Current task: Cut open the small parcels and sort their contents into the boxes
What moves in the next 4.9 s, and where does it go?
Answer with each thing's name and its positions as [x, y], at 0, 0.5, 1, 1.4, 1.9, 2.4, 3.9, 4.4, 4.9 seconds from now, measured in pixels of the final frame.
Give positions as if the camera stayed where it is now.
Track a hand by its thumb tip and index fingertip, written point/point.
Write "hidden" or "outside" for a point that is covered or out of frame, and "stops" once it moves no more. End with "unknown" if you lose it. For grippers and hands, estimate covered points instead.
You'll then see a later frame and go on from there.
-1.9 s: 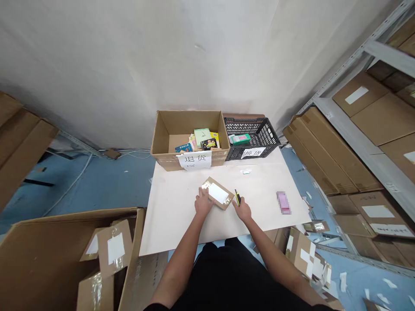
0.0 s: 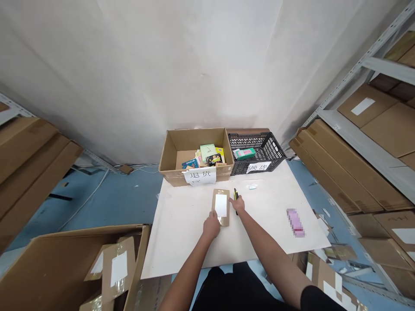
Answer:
small cardboard parcel with white label: [221, 206] [221, 210] [223, 206] [225, 206] [227, 205] [232, 213] [238, 217] [239, 218] [240, 220]
yellow and black utility knife: [236, 198] [240, 204] [249, 222] [249, 222] [252, 235] [260, 211] stops
left hand: [217, 221]/[216, 213] [220, 224]/[224, 207] [230, 218]/[228, 202] [233, 216]/[228, 201] [225, 205]/[225, 196] [231, 213]/[220, 213] [226, 220]/[220, 214] [241, 231]/[237, 234] [245, 242]/[239, 239]
right hand: [229, 198]/[235, 198] [230, 213]/[239, 207] [247, 210]/[248, 219] [244, 209]/[246, 219] [249, 226]/[251, 231] [264, 214]/[266, 209] unknown

